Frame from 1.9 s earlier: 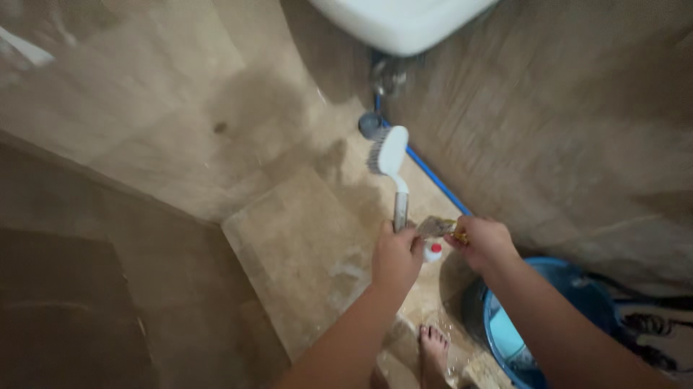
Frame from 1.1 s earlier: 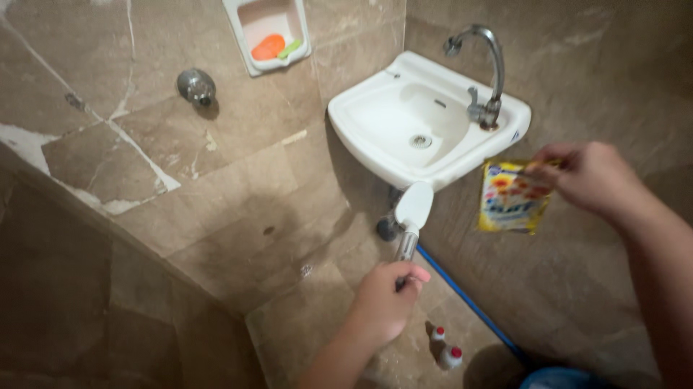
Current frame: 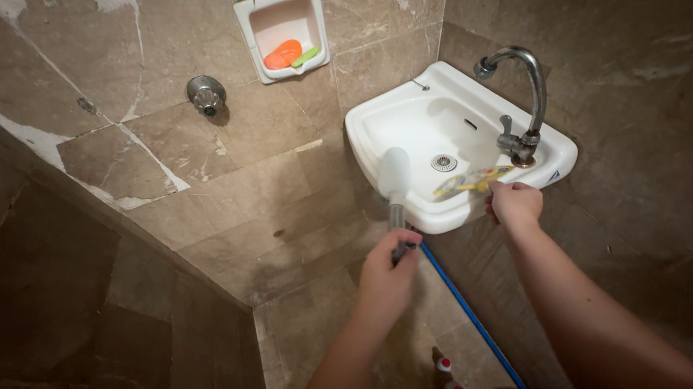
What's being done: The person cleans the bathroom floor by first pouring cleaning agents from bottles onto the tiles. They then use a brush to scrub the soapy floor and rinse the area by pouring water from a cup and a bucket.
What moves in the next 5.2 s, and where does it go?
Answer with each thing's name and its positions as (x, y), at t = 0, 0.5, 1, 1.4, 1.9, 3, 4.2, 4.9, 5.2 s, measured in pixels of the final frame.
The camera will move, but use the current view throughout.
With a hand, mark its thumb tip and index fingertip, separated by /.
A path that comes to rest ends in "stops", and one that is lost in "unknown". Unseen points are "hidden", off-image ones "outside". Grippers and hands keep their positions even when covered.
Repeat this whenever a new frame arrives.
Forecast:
white scrub brush with grey handle: (396, 201) (362, 282) (381, 361) (405, 379) (414, 378) (406, 324) (329, 241) (362, 44) (377, 56)
yellow detergent sachet: (472, 180) (432, 182) stops
large white bottle with red cap: outside outside outside outside outside (416, 381) outside (414, 134) (424, 123)
small white bottle with red cap: (444, 365) (444, 365) (444, 365) (444, 365) (444, 365) (444, 365) (450, 300) (450, 156) (445, 143)
left hand: (414, 252)/(416, 243) (375, 340)/(358, 306) outside/(380, 384) outside outside/(416, 380) (433, 363)/(424, 351) (392, 322)/(371, 295) (429, 93)/(406, 83) (432, 97)/(414, 87)
right hand: (492, 181)/(493, 194) (517, 267)/(514, 276) (509, 377)/(497, 382) outside outside/(457, 379) (444, 354)/(452, 345) (471, 292)/(488, 275) (458, 137)/(465, 124) (447, 141)/(453, 127)

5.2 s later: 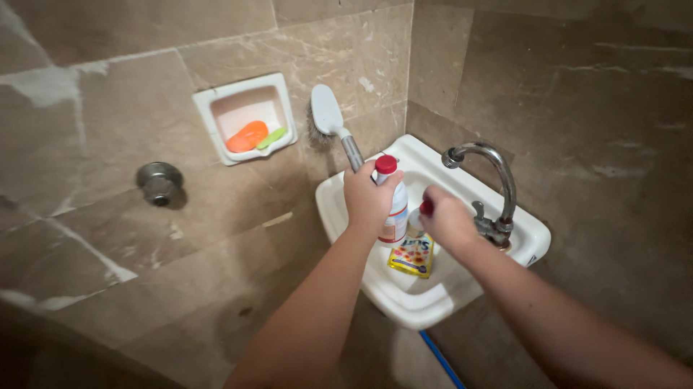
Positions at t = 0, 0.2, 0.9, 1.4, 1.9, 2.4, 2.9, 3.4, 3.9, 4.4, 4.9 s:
white scrub brush with grey handle: (343, 135) (351, 141) (372, 156) (330, 169) (307, 222) (294, 335) outside outside outside outside outside
large white bottle with red cap: (394, 207) (392, 208) (384, 209) (374, 220) (393, 227) (381, 241) stops
small white bottle with red cap: (419, 216) (415, 220) (412, 253) stops
left hand: (401, 175)/(382, 165) (398, 186)/(381, 174) (386, 213)/(384, 194) (343, 231)/(348, 209) (328, 288)/(335, 264) outside outside outside outside outside outside
right hand: (421, 215)/(426, 201) (413, 224)/(415, 210) (382, 221)/(392, 195) (360, 233)/(359, 216) (359, 247)/(355, 228) (379, 313)/(386, 302) outside outside outside outside outside

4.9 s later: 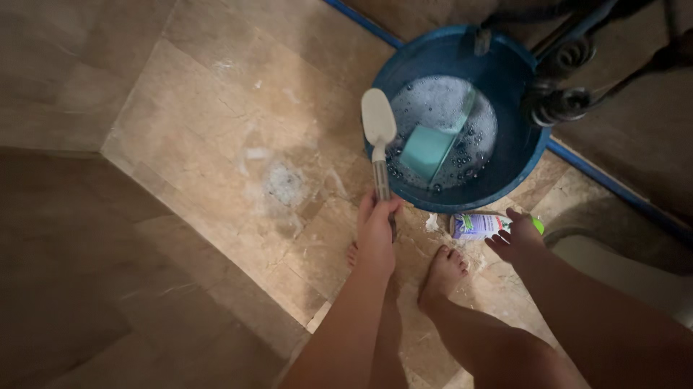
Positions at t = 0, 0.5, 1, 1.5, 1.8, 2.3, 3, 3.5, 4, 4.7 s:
white scrub brush with grey handle: (379, 155) (383, 136) (338, 147) (340, 164) (297, 166) (82, 114) outside outside outside outside
spray bottle with green trigger: (489, 226) (496, 230) (495, 229) (514, 243) (492, 215) outside hidden hidden hidden hidden
left hand: (392, 203)/(390, 190) (391, 186)/(389, 168) (354, 199)/(350, 183) (360, 222)/(352, 206) (320, 232)/(314, 212) (145, 203)/(141, 180) outside outside outside outside
right hand: (510, 212)/(507, 214) (479, 236)/(488, 216) (475, 234)/(494, 221) (487, 226)/(516, 245) (459, 210)/(519, 207) (83, 18)/outside unknown

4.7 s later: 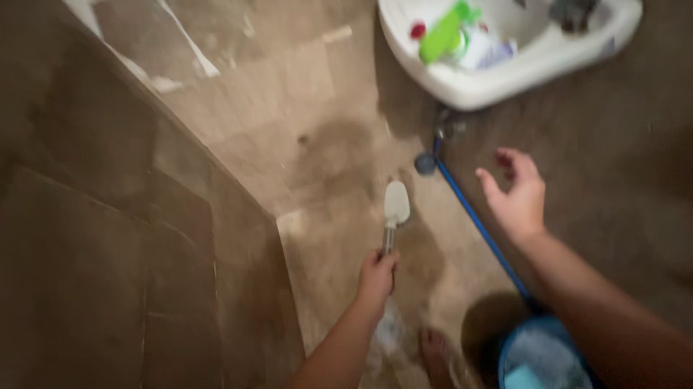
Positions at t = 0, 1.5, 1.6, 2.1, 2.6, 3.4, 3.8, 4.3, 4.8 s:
white scrub brush with grey handle: (391, 226) (444, 340) (443, 341) (433, 346) (417, 322) (384, 301) (394, 336) (401, 327) (399, 312)
teal plastic water dipper: (525, 378) outside outside outside (536, 383) (446, 334) (503, 369) (521, 374) (460, 326)
left hand: (394, 254)/(394, 263) (438, 359)/(447, 361) (438, 360)/(445, 363) (433, 368)/(438, 369) (426, 354)/(427, 356) (384, 326)/(377, 328) (381, 361)/(373, 345) (388, 365)/(384, 353) (375, 336)/(373, 325)
right hand: (481, 171)/(500, 153) outside/(541, 375) outside/(543, 384) outside outside outside outside outside (476, 374)/(485, 388)

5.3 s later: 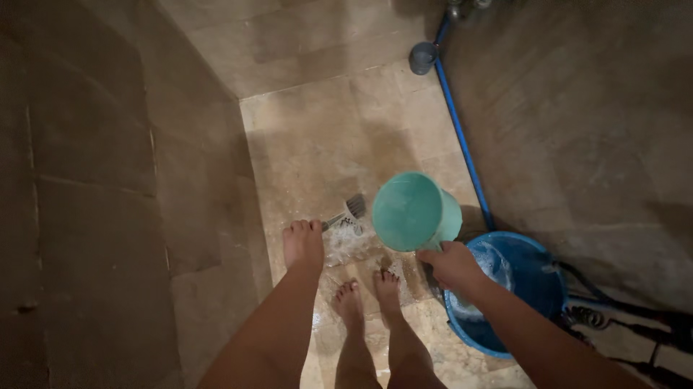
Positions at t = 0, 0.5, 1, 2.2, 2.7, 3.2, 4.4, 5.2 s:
white scrub brush with grey handle: (342, 216) (330, 221) (343, 217) (317, 213) (287, 126) (291, 131) (223, 123) (230, 183)
teal plastic water dipper: (415, 213) (410, 207) (403, 214) (411, 228) outside (410, 54) outside outside
left hand: (314, 238)/(311, 226) (305, 245)/(301, 236) (321, 239)/(317, 232) (322, 210)/(328, 219) (291, 123)/(298, 132) (295, 128)/(302, 139) (224, 116)/(235, 128) (229, 175)/(237, 182)
right hand: (420, 252)/(429, 260) (417, 248)/(427, 255) (414, 257)/(425, 263) (423, 252)/(427, 265) outside (414, 67)/(421, 87) (305, 11)/(319, 35) outside

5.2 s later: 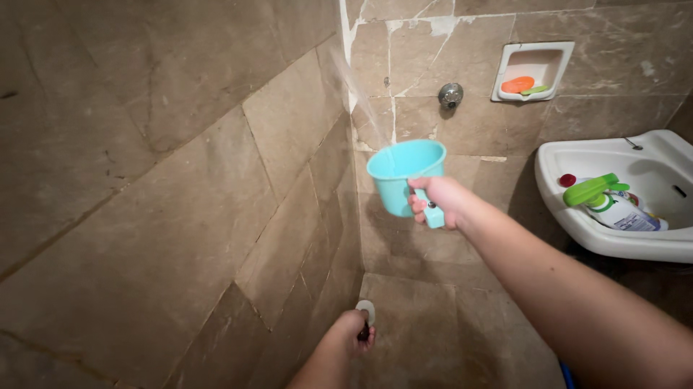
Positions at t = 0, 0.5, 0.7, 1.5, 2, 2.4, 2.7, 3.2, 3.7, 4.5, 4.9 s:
white scrub brush with grey handle: (365, 319) (371, 321) (383, 343) outside outside outside outside outside outside outside outside
teal plastic water dipper: (407, 176) (426, 292) (472, 363) outside outside outside outside outside outside outside outside
left hand: (367, 314)/(369, 321) (373, 318)/(378, 329) (384, 343)/(389, 354) outside outside outside outside outside outside outside outside
right hand: (413, 186)/(412, 194) (438, 311)/(436, 324) outside outside outside outside outside outside outside outside outside

